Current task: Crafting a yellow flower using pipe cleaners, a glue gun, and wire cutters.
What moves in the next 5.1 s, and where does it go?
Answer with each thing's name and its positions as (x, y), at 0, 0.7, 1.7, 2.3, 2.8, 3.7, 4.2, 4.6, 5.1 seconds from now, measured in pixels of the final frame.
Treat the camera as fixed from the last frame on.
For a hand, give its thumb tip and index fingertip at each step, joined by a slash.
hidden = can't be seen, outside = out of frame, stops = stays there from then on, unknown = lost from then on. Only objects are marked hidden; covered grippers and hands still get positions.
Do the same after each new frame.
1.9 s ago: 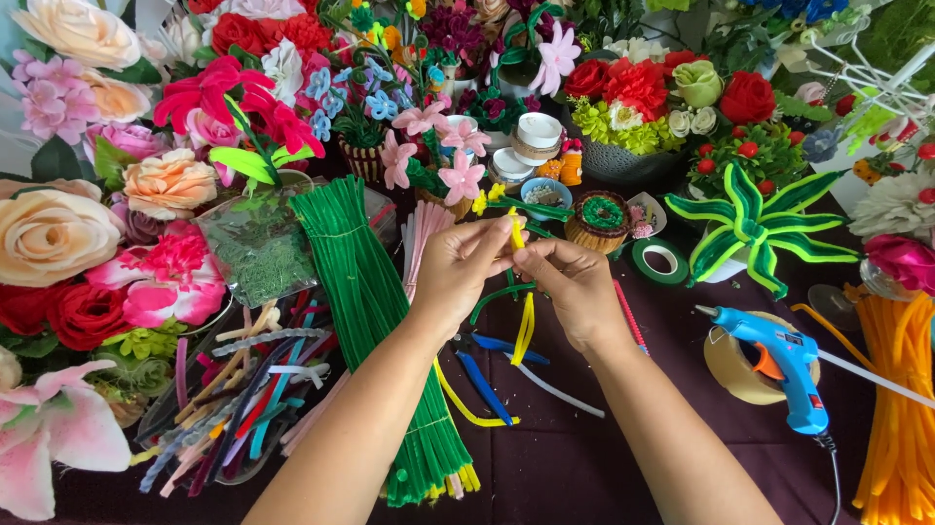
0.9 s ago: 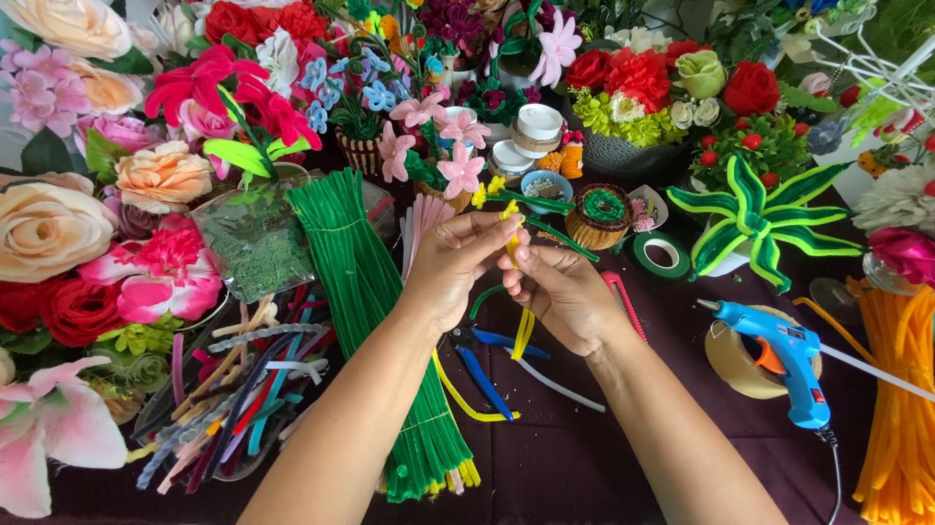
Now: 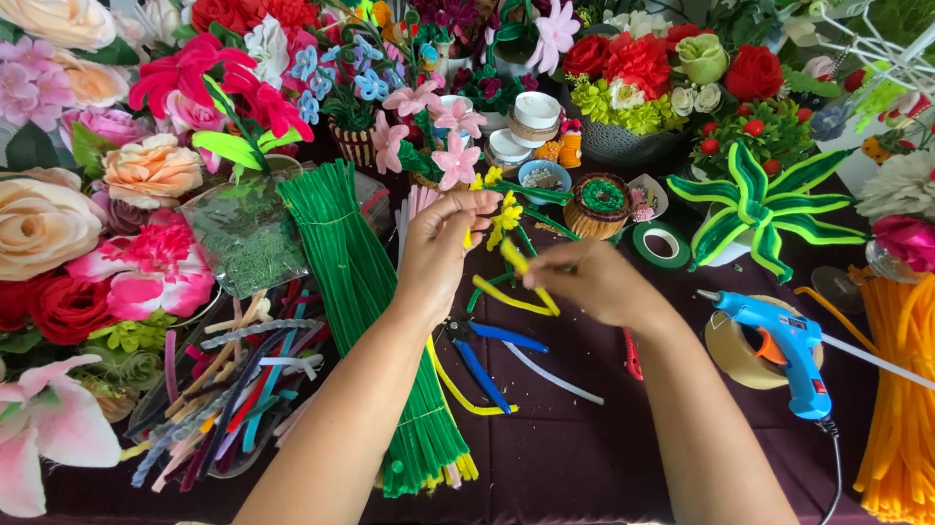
folded yellow pipe cleaner petals: (469, 236) (462, 219) (489, 264) (462, 227) (467, 227) (478, 227) (467, 223) stops
short yellow pipe cleaner: (526, 271) (511, 262) hidden (513, 274) (498, 275) (519, 233) (512, 232) (510, 231) (490, 231)
short yellow pipe cleaner: (508, 299) (505, 313) (505, 313) (505, 313) (505, 313) (505, 313) (505, 313) (505, 313) (485, 297)
left hand: (472, 210)/(495, 197) (500, 211)/(494, 195) (526, 269)/(527, 263) (505, 217)/(502, 207) (507, 220)/(509, 209) (514, 222)/(515, 209) (511, 213)/(508, 200) (510, 214)/(505, 204) (477, 202)/(482, 200)
right hand: (526, 281)/(517, 275) (523, 242)/(515, 221) (530, 258)/(526, 266) (509, 263)/(494, 265) (499, 268)/(491, 261) (518, 249)/(523, 250) (521, 234)/(503, 244) (518, 240)/(506, 254) (499, 311)/(505, 310)

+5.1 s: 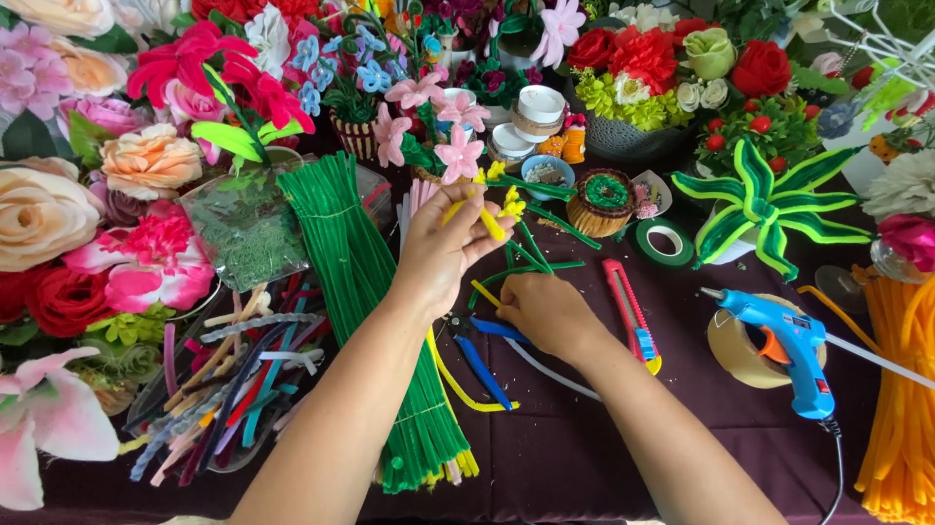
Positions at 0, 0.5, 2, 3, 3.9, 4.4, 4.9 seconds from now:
folded yellow pipe cleaner petals: (475, 216) (480, 236) (456, 213) (479, 232) (482, 245) (469, 228) (478, 220)
short yellow pipe cleaner: (486, 293) (529, 269) (471, 205) (516, 212) (524, 251) (504, 230) (494, 228)
left hand: (479, 197)/(484, 195) (540, 227)/(545, 234) (462, 175)/(462, 176) (527, 212)/(532, 219) (528, 239)/(535, 236) (517, 209)/(521, 204) (493, 195)/(500, 186)
right hand: (500, 308)/(506, 306) (519, 244)/(512, 252) (529, 233)/(524, 207) (516, 235)/(515, 246) (536, 228)/(529, 219) (511, 240)/(499, 253) (504, 253)/(498, 234)

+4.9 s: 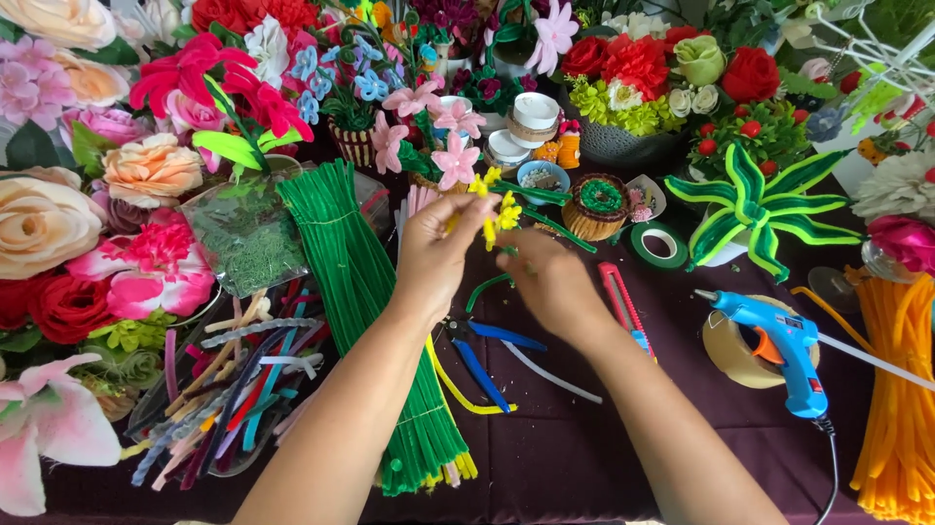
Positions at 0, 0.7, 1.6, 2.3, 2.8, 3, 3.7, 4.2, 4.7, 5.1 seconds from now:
folded yellow pipe cleaner petals: (475, 225) (478, 220) (482, 223) (485, 225) (489, 218) (486, 209) (492, 219) (495, 226) (511, 216) (517, 230)
green pipe cleaner stem: (488, 283) (567, 234) (554, 256) (567, 293) (573, 292) (581, 285) (569, 305) (572, 313) (578, 283) (568, 306)
left hand: (489, 200)/(496, 191) (488, 202)/(487, 188) (500, 212)/(491, 205) (509, 217)/(493, 204) (467, 208)/(489, 179) (481, 213)/(468, 150) (504, 219)/(510, 189) (504, 218)/(517, 198) (502, 225)/(502, 190) (523, 245)/(521, 213)
right hand: (501, 257)/(495, 238) (553, 222)/(542, 222) (532, 233)/(522, 239) (529, 240)/(518, 249) (554, 220)/(545, 227) (564, 218)/(551, 225) (535, 232)/(523, 243) (529, 234)/(521, 245) (556, 219)/(549, 223) (532, 233)/(523, 244)

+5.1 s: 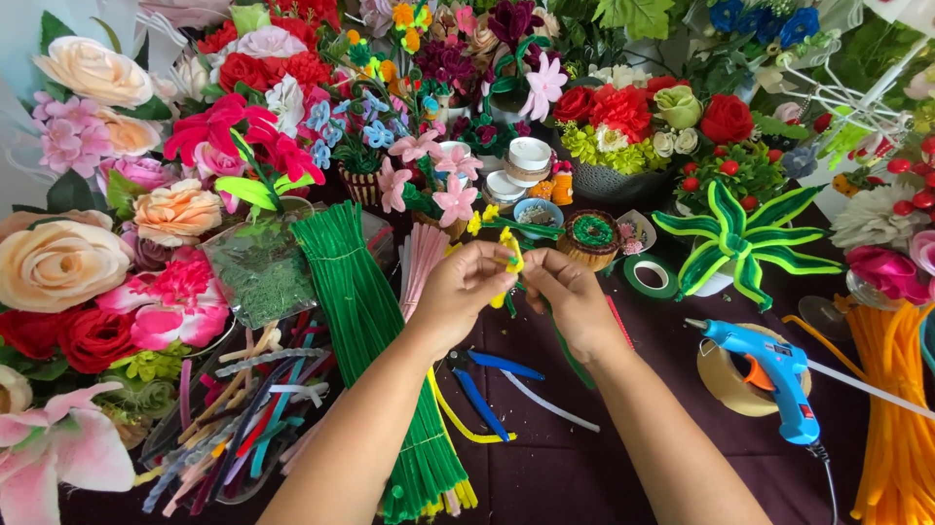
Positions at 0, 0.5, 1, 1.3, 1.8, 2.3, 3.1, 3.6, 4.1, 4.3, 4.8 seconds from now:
folded yellow pipe cleaner petals: (511, 262) (497, 264) (499, 280) (511, 267) (516, 275) (513, 263) (512, 283) (511, 286) (500, 285) (509, 279) (510, 277)
green pipe cleaner stem: (560, 332) (559, 326) (556, 335) (565, 329) (566, 333) (559, 308) (549, 296) hidden hidden hidden (535, 279)
left hand: (517, 276)/(515, 246) (492, 243)/(484, 233) (500, 262)/(487, 250) (522, 267)/(531, 247) (521, 273)/(523, 258) (518, 270)/(523, 268) (508, 289)/(520, 278) (507, 294)/(520, 283) (506, 264)/(513, 240) (521, 292)/(520, 274) (511, 284)/(507, 294)
right hand: (526, 265)/(517, 275) (519, 274)/(511, 285) (516, 273)/(505, 285) (528, 271)/(515, 276) (529, 259)/(523, 273) (530, 267)/(520, 268) (526, 286)/(516, 273) (521, 287)/(516, 277) (529, 282)/(523, 277) (530, 284)/(523, 279) (518, 280)/(535, 275)

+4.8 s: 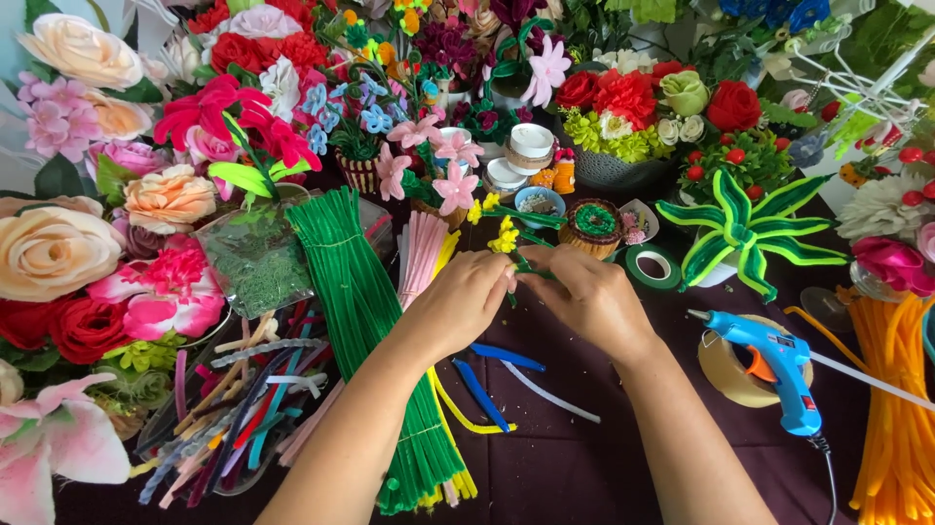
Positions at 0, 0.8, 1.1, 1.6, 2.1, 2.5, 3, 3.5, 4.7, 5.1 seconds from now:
green pipe cleaner stem: (536, 270) (530, 283) (529, 264) (555, 275) (546, 264) (571, 277) (553, 272) (529, 279) (529, 276) (525, 270)
left hand: (511, 275)/(506, 285) (505, 291)/(501, 304) (510, 267)/(513, 286) (505, 259)/(506, 279) (503, 264)/(505, 282) (500, 261)/(494, 280) (509, 280)/(505, 292) (506, 277)/(513, 303) stops
right hand: (518, 271)/(536, 266) (533, 271)/(525, 269) (526, 263)/(524, 262) (523, 258)/(520, 253) (521, 267)/(524, 247) (531, 260)/(519, 261) (532, 268)/(523, 278) (534, 269)/(529, 268) stops

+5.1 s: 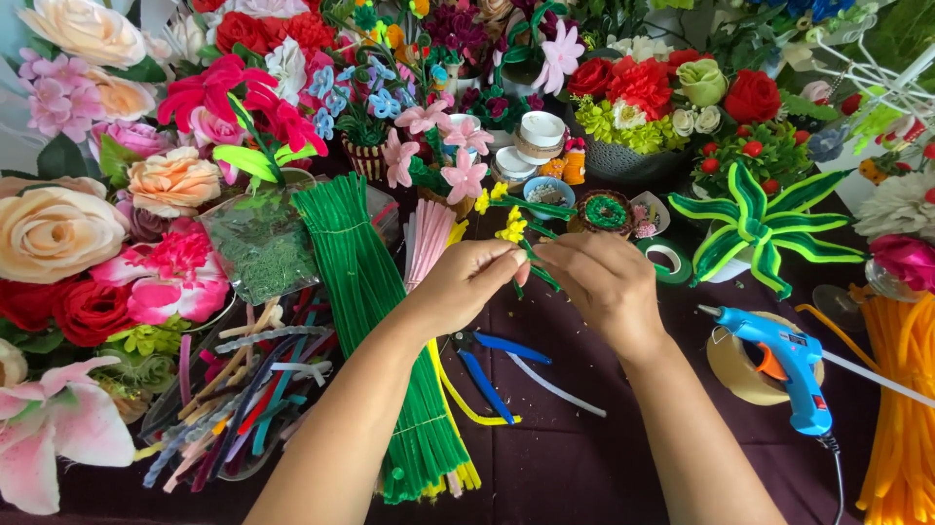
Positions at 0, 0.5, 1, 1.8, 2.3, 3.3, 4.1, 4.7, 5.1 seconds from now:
folded yellow pipe cleaner petals: hidden (515, 233) (496, 211) (523, 221) (550, 239) (542, 234) (531, 246) (544, 256) (544, 254)
green pipe cleaner stem: (535, 261) (549, 241) (544, 297) (505, 300) (500, 313) (483, 329) (480, 334) (483, 338) hidden
left hand: (514, 263)/(521, 290) (533, 254)/(523, 218) (528, 236)/(527, 242) (534, 245)/(521, 249) (549, 268)/(546, 260) (530, 258)/(532, 258) (528, 253)/(530, 251) (539, 267)/(538, 267) (532, 265)/(534, 263)
right hand: (543, 256)/(539, 252) (554, 246)/(546, 247) (526, 255)/(525, 264) (558, 234)/(559, 218) (570, 233)/(569, 236) (542, 245)/(550, 238) (560, 237)/(565, 206) (560, 245)/(552, 244) (556, 243)/(563, 233)

